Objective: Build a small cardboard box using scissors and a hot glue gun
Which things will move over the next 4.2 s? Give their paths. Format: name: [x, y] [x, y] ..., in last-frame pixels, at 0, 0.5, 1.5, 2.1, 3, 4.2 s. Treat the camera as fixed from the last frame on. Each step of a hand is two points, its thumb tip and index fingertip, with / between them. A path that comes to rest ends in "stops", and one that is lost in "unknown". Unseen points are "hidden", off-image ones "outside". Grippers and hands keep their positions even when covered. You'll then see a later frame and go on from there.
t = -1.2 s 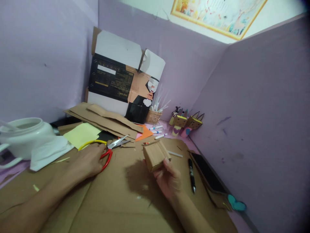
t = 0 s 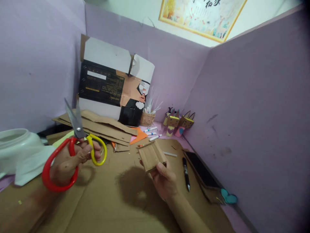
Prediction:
small brown cardboard box: [152, 157] [152, 157] [153, 156] [160, 152] [157, 154] [149, 163]
scissors with red and yellow handles: [77, 144] [113, 164] [117, 171] [114, 170] [113, 172] [117, 168]
left hand: [99, 149]/[92, 148] [115, 163]/[120, 153] [119, 170]/[127, 163] [112, 172]/[121, 160] [114, 173]/[119, 169] [110, 168]/[122, 159]
right hand: [158, 164]/[156, 144] [156, 167]/[157, 144] [156, 165]/[155, 145] [162, 159]/[163, 142] [154, 164]/[163, 143] [150, 175]/[154, 147]

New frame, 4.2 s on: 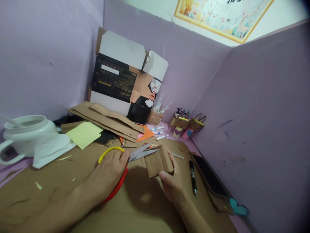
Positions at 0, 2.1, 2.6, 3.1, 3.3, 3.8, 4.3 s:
small brown cardboard box: [159, 162] [156, 165] [157, 165] [156, 165] stops
left hand: [119, 162]/[130, 154] [119, 164]/[125, 164] [121, 166]/[127, 165] [119, 165]/[127, 163] [120, 164]/[130, 157] [122, 164]/[128, 160] [123, 162]/[128, 163]
right hand: [160, 174]/[164, 147] [158, 177]/[161, 150] [156, 178]/[162, 150] [154, 178]/[160, 150] stops

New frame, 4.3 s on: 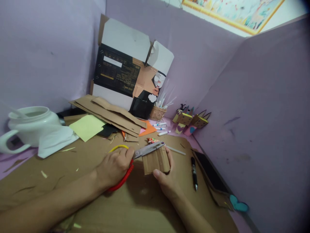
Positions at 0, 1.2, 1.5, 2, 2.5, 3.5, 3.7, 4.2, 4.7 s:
small brown cardboard box: [156, 161] [158, 153] [161, 154] [158, 156] [141, 159] [147, 161] [146, 161] [149, 161] [147, 159]
scissors with red and yellow handles: [131, 159] [130, 151] [110, 142] [104, 140] stops
left hand: [125, 156]/[130, 156] [126, 152]/[128, 149] [111, 142]/[108, 143] [102, 142]/[103, 139] [138, 167]/[142, 145] [147, 154]/[149, 145] [147, 156]/[150, 146] [146, 156]/[149, 145] [144, 165]/[146, 142]
right hand: [154, 171]/[162, 146] [159, 164]/[164, 144] [164, 164]/[163, 141] [161, 169]/[157, 141] [145, 171]/[150, 145] [151, 157]/[152, 144] [151, 158]/[152, 145] [147, 166]/[155, 142] [147, 167]/[156, 142]

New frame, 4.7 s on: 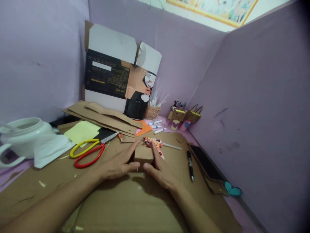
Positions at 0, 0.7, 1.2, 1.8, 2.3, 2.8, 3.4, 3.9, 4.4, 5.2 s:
left hand: [141, 163]/[142, 141] [141, 161]/[143, 147] [142, 156]/[144, 154] [126, 139]/[125, 141] [141, 168]/[140, 147] [140, 166]/[138, 164] [132, 158]/[142, 148] [136, 166]/[139, 141] [141, 163]/[141, 147] [143, 154]/[139, 139]
right hand: [143, 164]/[151, 140] [146, 160]/[145, 154] [147, 166]/[145, 165] [187, 143]/[181, 149] [157, 160]/[158, 151] [152, 156]/[152, 146] [140, 171]/[151, 142] [147, 165]/[148, 143] [147, 166]/[150, 141] [142, 167]/[152, 139]

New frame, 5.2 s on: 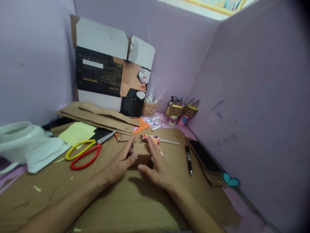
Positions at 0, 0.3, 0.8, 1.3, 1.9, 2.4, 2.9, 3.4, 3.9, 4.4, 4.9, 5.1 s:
left hand: [139, 153]/[135, 138] [139, 152]/[136, 140] [139, 153]/[139, 140] [137, 154]/[140, 141] [137, 153]/[139, 140] [132, 149]/[134, 145] [132, 155]/[131, 155] [139, 162]/[142, 143] [135, 147]/[134, 142] [137, 150]/[134, 140] [137, 152]/[139, 146] [135, 148]/[137, 145]
right hand: [138, 166]/[148, 137] [140, 161]/[144, 139] [145, 154]/[143, 140] [145, 155]/[145, 138] [145, 155]/[153, 137] [138, 165]/[144, 142] [138, 165]/[146, 141] [143, 162]/[147, 139] [154, 147]/[150, 141] [150, 154]/[148, 141] [142, 163]/[145, 145] [144, 161]/[144, 147]

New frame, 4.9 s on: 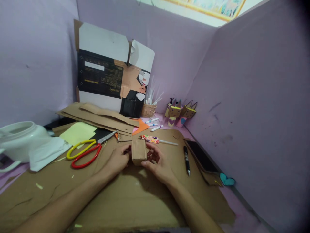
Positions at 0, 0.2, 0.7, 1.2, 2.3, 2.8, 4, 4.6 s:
small brown cardboard box: [139, 152] [139, 153] [139, 153] [136, 159] [139, 156] [139, 154] [138, 153] [138, 152]
left hand: [136, 152]/[139, 146] [134, 147]/[137, 145] [139, 154]/[136, 140] [137, 161]/[141, 143] [136, 161]/[136, 140] [134, 164]/[138, 142] [134, 161]/[135, 138] [133, 160]/[136, 140]
right hand: [141, 162]/[144, 144] [143, 161]/[143, 147] [146, 154]/[147, 145] [141, 168]/[144, 142] [143, 160]/[146, 145] [142, 166]/[143, 145] [141, 163]/[145, 142] [140, 164]/[145, 141]

